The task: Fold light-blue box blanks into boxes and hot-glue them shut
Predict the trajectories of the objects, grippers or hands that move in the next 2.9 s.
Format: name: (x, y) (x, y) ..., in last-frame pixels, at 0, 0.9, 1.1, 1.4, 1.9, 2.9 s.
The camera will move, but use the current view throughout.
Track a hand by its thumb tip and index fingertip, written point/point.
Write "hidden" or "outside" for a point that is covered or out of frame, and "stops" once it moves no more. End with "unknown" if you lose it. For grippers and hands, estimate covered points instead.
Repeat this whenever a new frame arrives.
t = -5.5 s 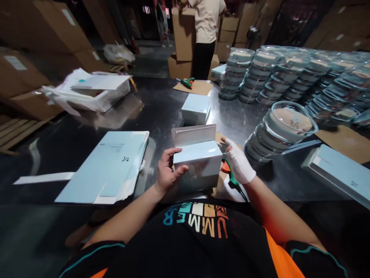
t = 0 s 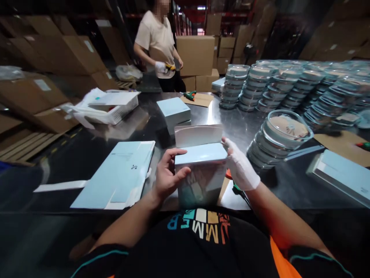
light-blue box: (200, 168) (197, 173) (208, 174) (202, 158) (198, 145) (202, 161)
lidded glass container: (288, 130) (288, 130) (288, 130) (287, 128) (285, 120) (201, 154)
left hand: (189, 167)/(183, 152) (194, 177)/(194, 166) (195, 185)/(197, 167) unknown
right hand: (223, 150)/(218, 143) (208, 176)/(200, 159) (216, 180)/(213, 146) (290, 138)/(295, 137) (294, 116)/(300, 124) (228, 175)/(231, 141)

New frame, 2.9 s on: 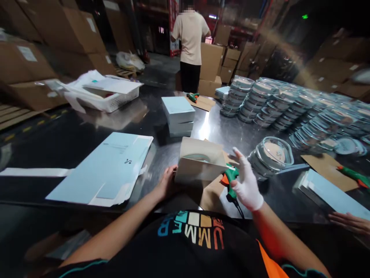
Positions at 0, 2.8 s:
light-blue box: (199, 164) (195, 173)
left hand: (185, 184)/(179, 167) (186, 168)/(182, 160)
right hand: (230, 183)/(235, 149) (211, 158)/(207, 152)

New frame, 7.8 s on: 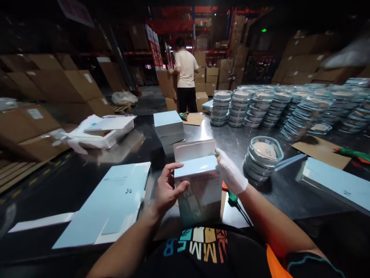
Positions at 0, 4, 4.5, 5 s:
green hot glue gun: (231, 195) (206, 182) (227, 167) (220, 174)
light-blue box: (198, 184) (189, 179) (186, 181) (194, 185)
left hand: (188, 180)/(180, 167) (188, 186)/(178, 175) (180, 181)/(172, 172) (186, 189)/(182, 177)
right hand: (216, 158)/(210, 153) (203, 196)/(204, 195) (220, 171)/(218, 177) (201, 168)/(200, 166)

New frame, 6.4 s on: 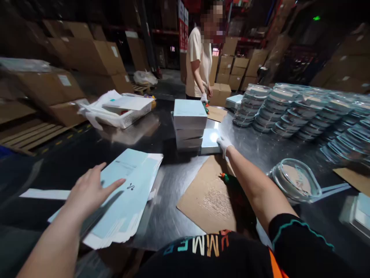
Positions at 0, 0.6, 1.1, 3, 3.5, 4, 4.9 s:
green hot glue gun: (228, 179) (228, 179) (228, 179) (225, 189) (254, 192) (266, 201) (357, 267)
light-blue box: (211, 141) (203, 141) stops
light-blue box: (116, 193) (159, 189) (213, 210) (237, 227) (235, 243) (260, 251) (250, 213)
left hand: (126, 176)/(111, 169) (136, 185)/(135, 187) (197, 190)/(173, 164) (219, 208)/(205, 188) (204, 198)/(193, 178) (228, 214)/(213, 188) (217, 222)/(205, 168)
right hand: (214, 133)/(216, 134) (194, 167)/(195, 155) (230, 219)/(213, 161) (241, 234)/(242, 233) (265, 189)/(258, 202) (257, 187)/(242, 171) (278, 200)/(276, 182)

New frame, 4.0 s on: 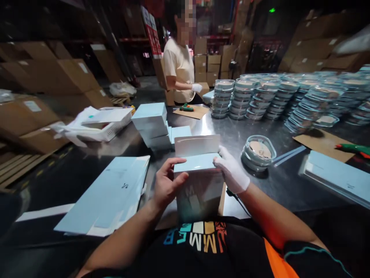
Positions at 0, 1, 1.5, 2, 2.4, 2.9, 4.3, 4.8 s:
green hot glue gun: (231, 166) (246, 171) (246, 171) (246, 171) (246, 171) (246, 171) hidden (205, 163)
light-blue box: (198, 178) (183, 159) (264, 152) (228, 166) (206, 174) (192, 180) (179, 176) (181, 175)
lidded glass container: (260, 150) (261, 150) (276, 147) (295, 143) (207, 157) (194, 171) hidden hidden
left hand: (189, 171)/(184, 162) (182, 178)/(170, 146) (242, 168)/(247, 172) unknown
right hand: (213, 154)/(207, 147) (240, 164)/(239, 152) (267, 166)/(260, 165) (337, 151)/(329, 146) (230, 165)/(227, 138) (204, 174)/(200, 166) unknown

